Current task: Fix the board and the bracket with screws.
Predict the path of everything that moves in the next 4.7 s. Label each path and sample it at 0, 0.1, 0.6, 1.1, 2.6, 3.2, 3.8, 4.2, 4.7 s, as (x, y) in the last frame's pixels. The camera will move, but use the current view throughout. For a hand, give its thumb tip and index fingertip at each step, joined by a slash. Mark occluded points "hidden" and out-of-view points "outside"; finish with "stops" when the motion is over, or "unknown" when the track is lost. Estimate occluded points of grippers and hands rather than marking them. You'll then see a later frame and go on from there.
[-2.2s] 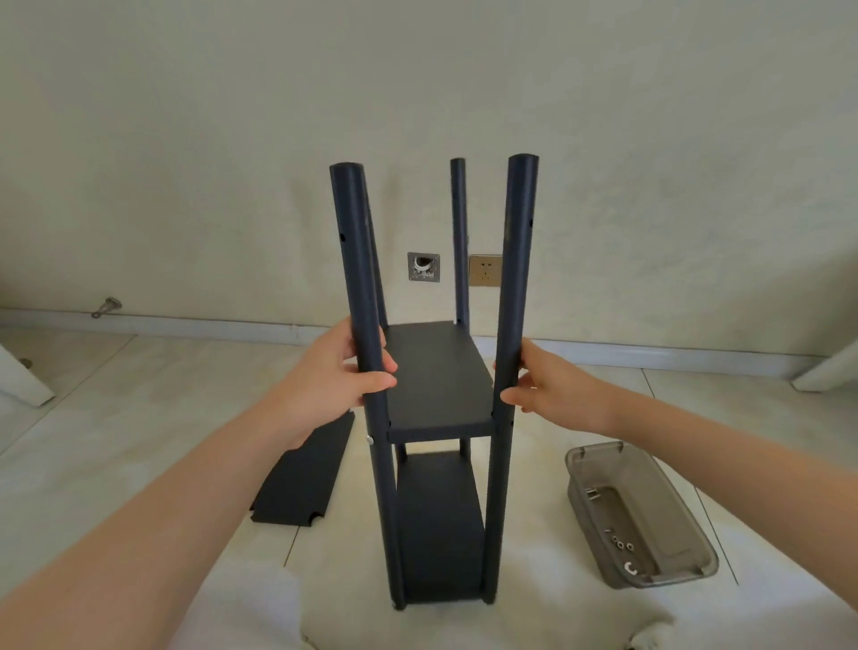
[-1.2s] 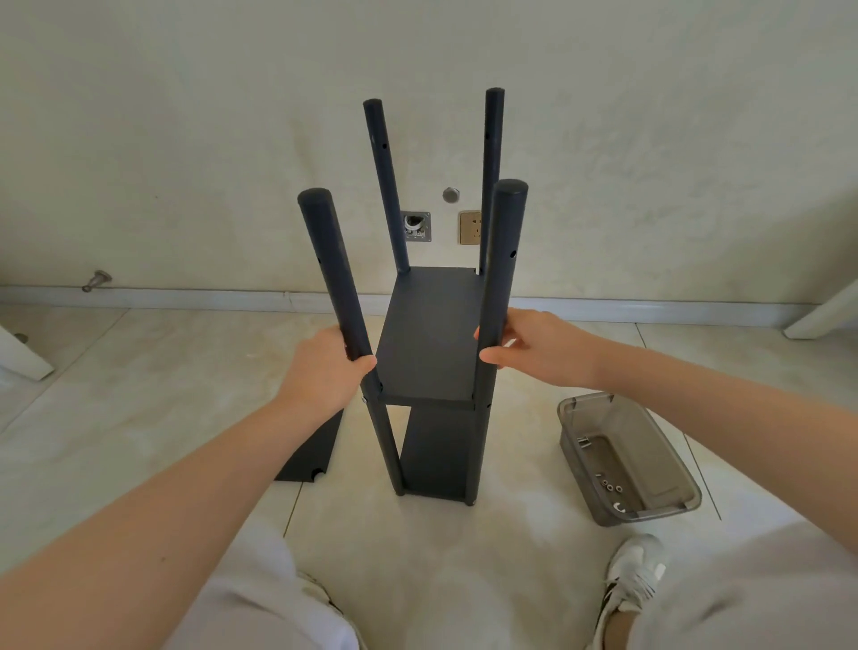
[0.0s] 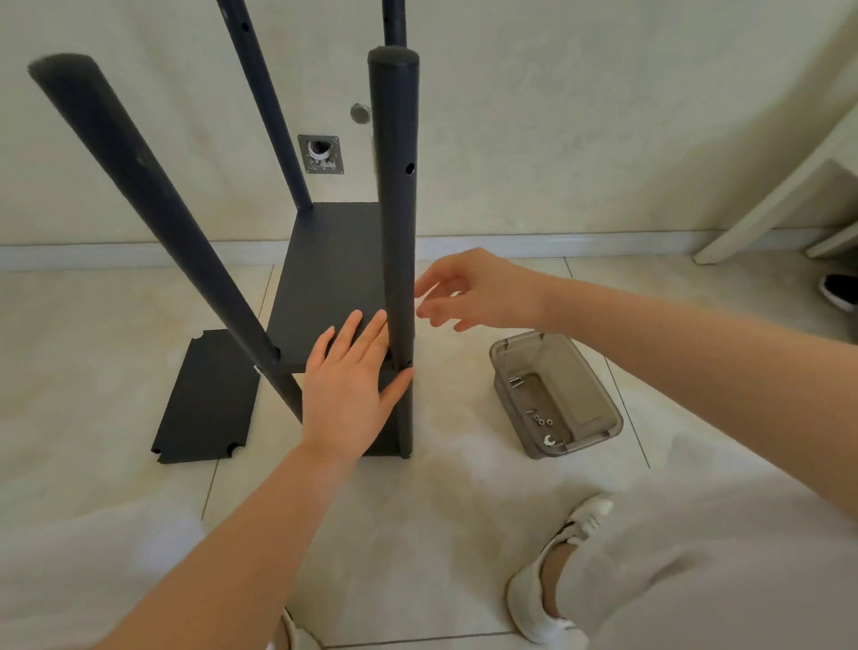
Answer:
translucent gray plastic box: (554, 394) (554, 394) (552, 389) (510, 421) (467, 484) stops
long silver screw: hidden hidden hidden hidden hidden hidden hidden (427, 388) (419, 370)
left hand: (406, 364)/(387, 330) (405, 366)/(384, 333) (402, 368)/(378, 333) (405, 367)/(379, 331) (402, 367)/(379, 339) (400, 367)/(377, 337) (396, 363)/(380, 331) (369, 369)/(366, 376) (389, 375)/(390, 366)
right hand: (420, 305)/(411, 296) (446, 328)/(446, 328) (503, 421)/(529, 410) (466, 472)/(479, 445) (438, 473)/(441, 459) (439, 483)/(449, 481) (450, 432)/(448, 429) (425, 396)/(442, 394) (427, 379)/(435, 382)

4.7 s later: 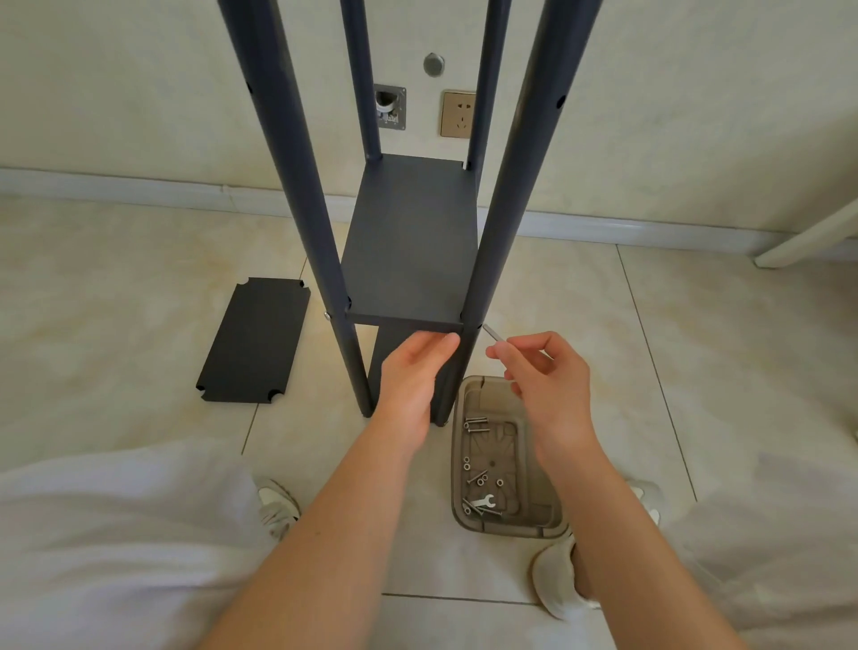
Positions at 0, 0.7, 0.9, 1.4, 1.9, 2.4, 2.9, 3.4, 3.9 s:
right hand: (499, 344)/(508, 348) (493, 337)/(499, 343) (488, 331)/(493, 335) (484, 332)/(493, 336) (477, 332)/(487, 337) (476, 331)/(484, 336) (472, 330)/(481, 333) (474, 330)/(482, 331) (486, 335)/(481, 330)

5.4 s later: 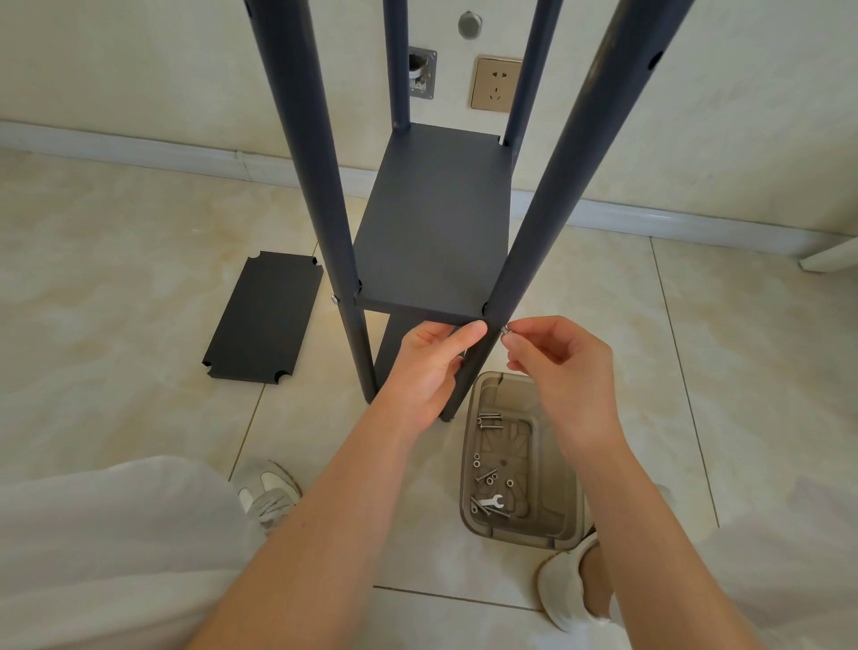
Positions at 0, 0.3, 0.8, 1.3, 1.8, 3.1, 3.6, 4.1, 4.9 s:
black metal shelf rack: (436, 218) (435, 213) (436, 189) (439, 184) (436, 192) (438, 218) (438, 222) (443, 223) (452, 226)
long silver screw: (505, 330) (502, 323) (505, 284) (505, 277) (497, 292) hidden hidden hidden hidden
left hand: (485, 322)/(493, 316) (483, 313)/(491, 307) (481, 279)/(485, 274) (484, 266)/(494, 263) (480, 277)/(476, 265) (486, 330)/(466, 302) (478, 325)/(460, 291) (479, 324)/(459, 294) (481, 322)/(460, 299)
right hand: (510, 333)/(509, 325) (507, 328)/(506, 319) (510, 286)/(514, 282) (510, 279)/(508, 275) (499, 287)/(497, 256) (509, 298)/(493, 294) (493, 293)/(474, 308) (499, 493)/(497, 499) (512, 493)/(505, 487)

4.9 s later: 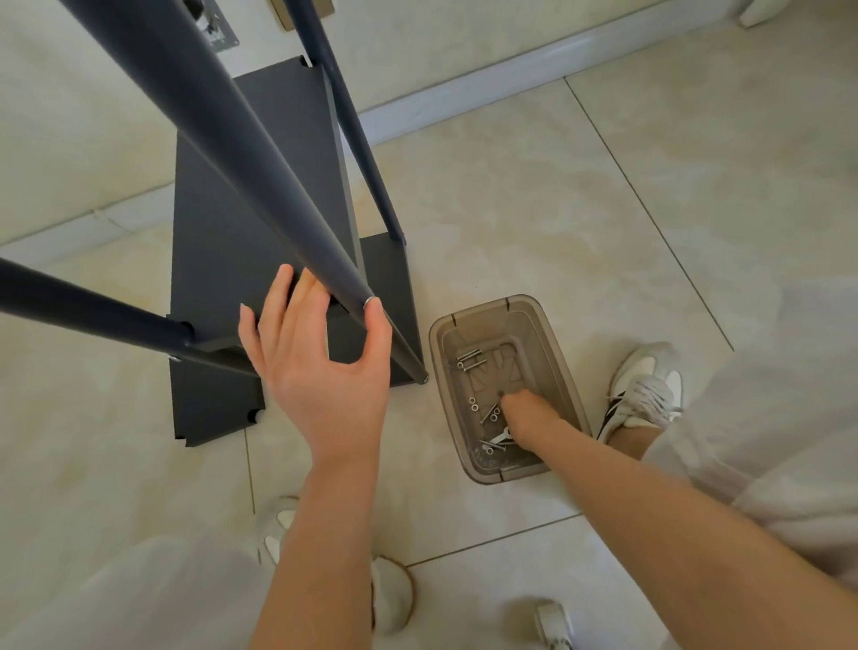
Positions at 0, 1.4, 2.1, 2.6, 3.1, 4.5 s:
black metal shelf rack: (261, 208) (238, 213) (177, 225) (225, 269) (222, 281) (168, 352)
left hand: (360, 298)/(329, 282) (380, 288)/(318, 242) (303, 315)/(249, 266) (357, 364)/(311, 301) (361, 368)/(311, 310) (240, 443)/(182, 397)
right hand: (520, 418)/(512, 414) (403, 279)/(400, 278) (336, 305)/(331, 302) (378, 336)/(374, 340) (388, 337)/(390, 335) (327, 359)/(327, 366)

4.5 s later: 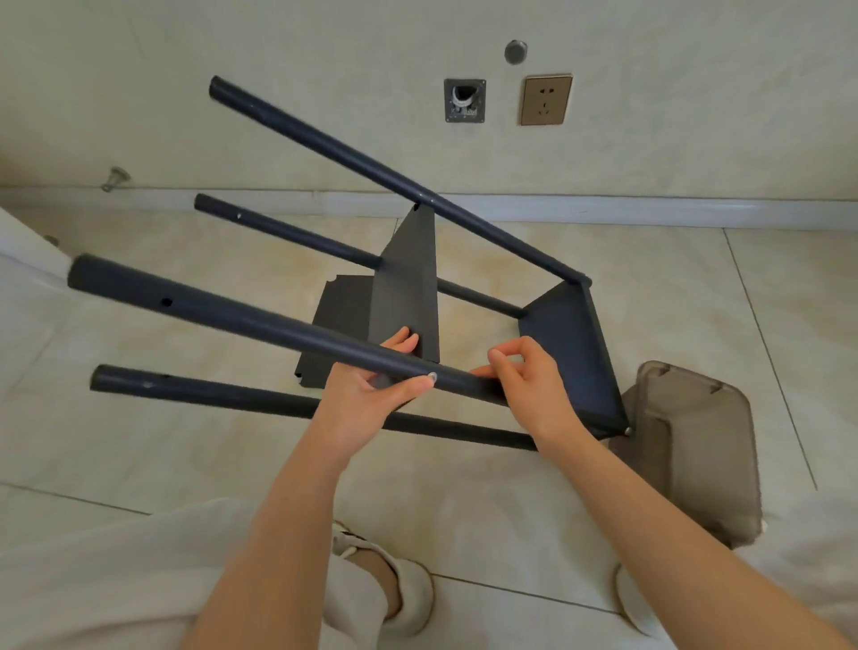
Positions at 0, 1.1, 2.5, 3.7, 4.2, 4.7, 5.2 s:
black metal shelf rack: (409, 298) (423, 348) stops
left hand: (435, 376)/(413, 328) (424, 420)/(420, 415) (434, 439)/(413, 397) (437, 445)/(439, 392) stops
right hand: (493, 353)/(492, 358) (477, 387)/(479, 389) (476, 407)/(481, 409) (445, 423)/(441, 431) (437, 429)/(436, 430) (438, 425)/(435, 430) (434, 428)/(432, 437)

